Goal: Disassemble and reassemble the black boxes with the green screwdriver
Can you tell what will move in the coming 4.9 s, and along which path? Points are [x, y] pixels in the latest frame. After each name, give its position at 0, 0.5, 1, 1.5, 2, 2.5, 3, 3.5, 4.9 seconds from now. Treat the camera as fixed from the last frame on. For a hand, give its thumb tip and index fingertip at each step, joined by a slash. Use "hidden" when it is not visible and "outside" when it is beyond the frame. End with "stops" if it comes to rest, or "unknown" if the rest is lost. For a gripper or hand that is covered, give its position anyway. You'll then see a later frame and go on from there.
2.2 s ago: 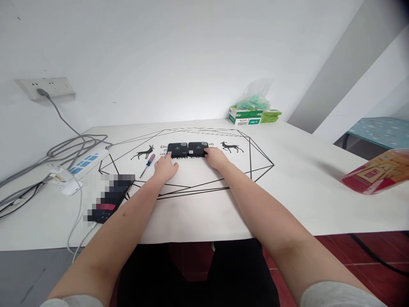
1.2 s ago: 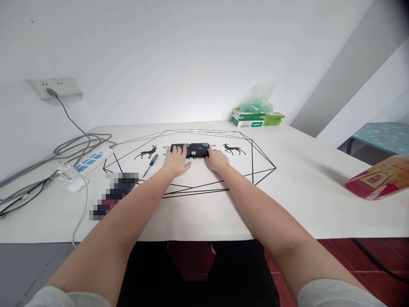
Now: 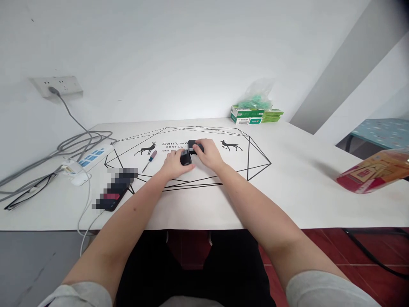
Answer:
black box: [185, 158] [188, 161] [191, 168] [195, 170] stops
green screwdriver: hidden [216, 156] [216, 156] [220, 164] [207, 140] [202, 143] [203, 145] stops
left hand: [193, 164]/[184, 150] [190, 163]/[184, 146] [191, 181]/[190, 160] [195, 181]/[194, 158] [199, 185]/[199, 164] stops
right hand: [195, 146]/[194, 144] [191, 178]/[185, 149] [194, 182]/[186, 160] [207, 155]/[212, 147] [204, 141]/[204, 126] [198, 146]/[196, 132] [196, 143]/[198, 138] [203, 136]/[201, 136] [202, 137]/[200, 138]

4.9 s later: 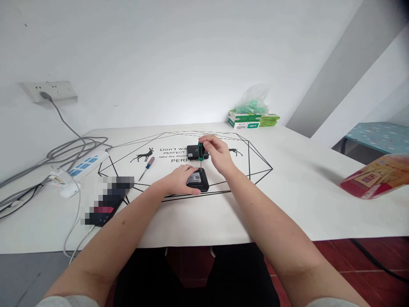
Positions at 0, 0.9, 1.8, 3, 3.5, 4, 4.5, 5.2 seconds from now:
left hand: [201, 194]/[200, 170] [201, 194]/[200, 171] [201, 194]/[199, 171] [170, 164]/[172, 163] [192, 198]/[192, 173] [198, 202]/[195, 169] stops
right hand: [201, 143]/[200, 143] [209, 145]/[201, 144] [197, 150]/[195, 140] [202, 143]/[207, 133] [198, 146]/[202, 136] [195, 149]/[197, 140] [196, 152]/[191, 140] [190, 155]/[194, 146]

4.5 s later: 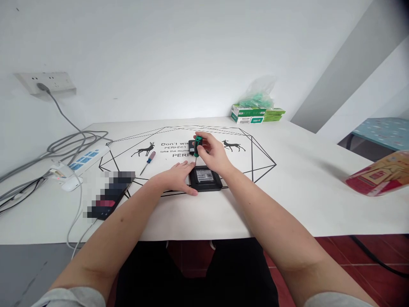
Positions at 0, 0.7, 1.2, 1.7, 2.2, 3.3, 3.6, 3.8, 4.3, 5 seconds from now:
left hand: [198, 196]/[195, 164] [198, 196]/[196, 165] [198, 196]/[194, 164] [198, 196]/[195, 164] [198, 196]/[195, 163] [199, 197]/[195, 163] [199, 196]/[197, 163] [199, 196]/[195, 163] [198, 197]/[195, 163] [189, 166]/[190, 169]
right hand: [198, 147]/[193, 135] [191, 149]/[196, 140] [202, 145]/[192, 137] [193, 147]/[197, 138] [199, 145]/[196, 134] [199, 146]/[196, 137] [205, 143]/[193, 139] [199, 144]/[193, 138] [199, 144]/[198, 133] [203, 139]/[205, 130]

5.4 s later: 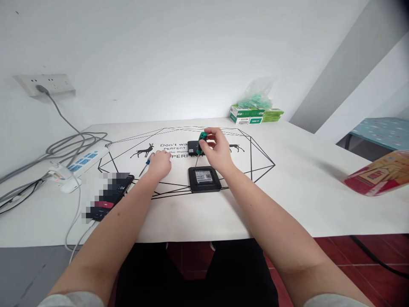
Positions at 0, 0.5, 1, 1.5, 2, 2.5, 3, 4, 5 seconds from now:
green screwdriver: [201, 145] [198, 153] [195, 154] [195, 156] [194, 157] [191, 158] [195, 156] stops
left hand: [168, 160]/[172, 160] [196, 196]/[200, 168] [195, 190]/[199, 167] unknown
right hand: [201, 141]/[203, 132] [197, 149]/[194, 140] [194, 151]/[192, 142] [186, 155]/[193, 148] [193, 149]/[187, 146] [192, 147]/[187, 149] [192, 151]/[188, 145] [190, 150]/[192, 142] [189, 151]/[195, 138]

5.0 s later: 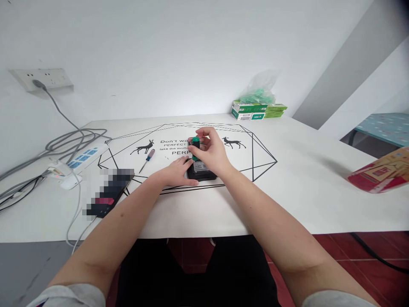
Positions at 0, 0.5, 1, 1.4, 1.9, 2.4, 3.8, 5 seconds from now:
black box: [201, 171] [202, 171] [202, 170] [202, 170] [201, 169] [201, 169] [189, 168] [190, 170]
green screwdriver: [195, 150] [194, 151] [195, 150] [198, 146] [210, 135] [225, 139] [225, 157] [225, 157]
red and blue screwdriver: [148, 158] [148, 158] [148, 158] [148, 158] [148, 158] [146, 151] [166, 144] [183, 147]
left hand: [199, 185]/[196, 162] [199, 184]/[196, 160] [199, 185]/[197, 160] [200, 185]/[196, 159] [185, 160]/[184, 165] [154, 152]/[152, 150] [169, 139]/[162, 132] [185, 152]/[184, 137]
right hand: [190, 148]/[195, 134] [193, 149]/[188, 139] [192, 149]/[192, 132] [196, 143]/[199, 128] [209, 131]/[218, 122] [220, 139]/[221, 133] [191, 183]/[184, 159] [190, 184]/[184, 160]

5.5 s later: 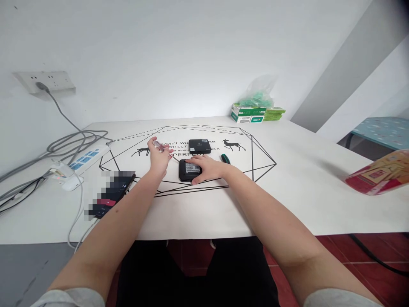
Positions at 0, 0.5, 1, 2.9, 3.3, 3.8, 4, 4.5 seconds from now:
black box cover: hidden hidden hidden [195, 163] [195, 150] [192, 180] [195, 184] [195, 188]
red and blue screwdriver: [164, 151] [164, 154] [170, 156] [157, 157] stops
left hand: [170, 148]/[157, 138] [169, 151]/[157, 143] [177, 156]/[167, 147] [192, 181]/[190, 151] [190, 180]/[191, 157] [184, 176]/[184, 160] [185, 174]/[183, 159] [187, 175]/[187, 158]
right hand: [192, 185]/[185, 161] [195, 186]/[185, 162] [197, 186]/[185, 163] [190, 176]/[185, 159] [198, 153]/[192, 143] [201, 181]/[200, 168] [210, 194]/[205, 178] [194, 170]/[193, 167]

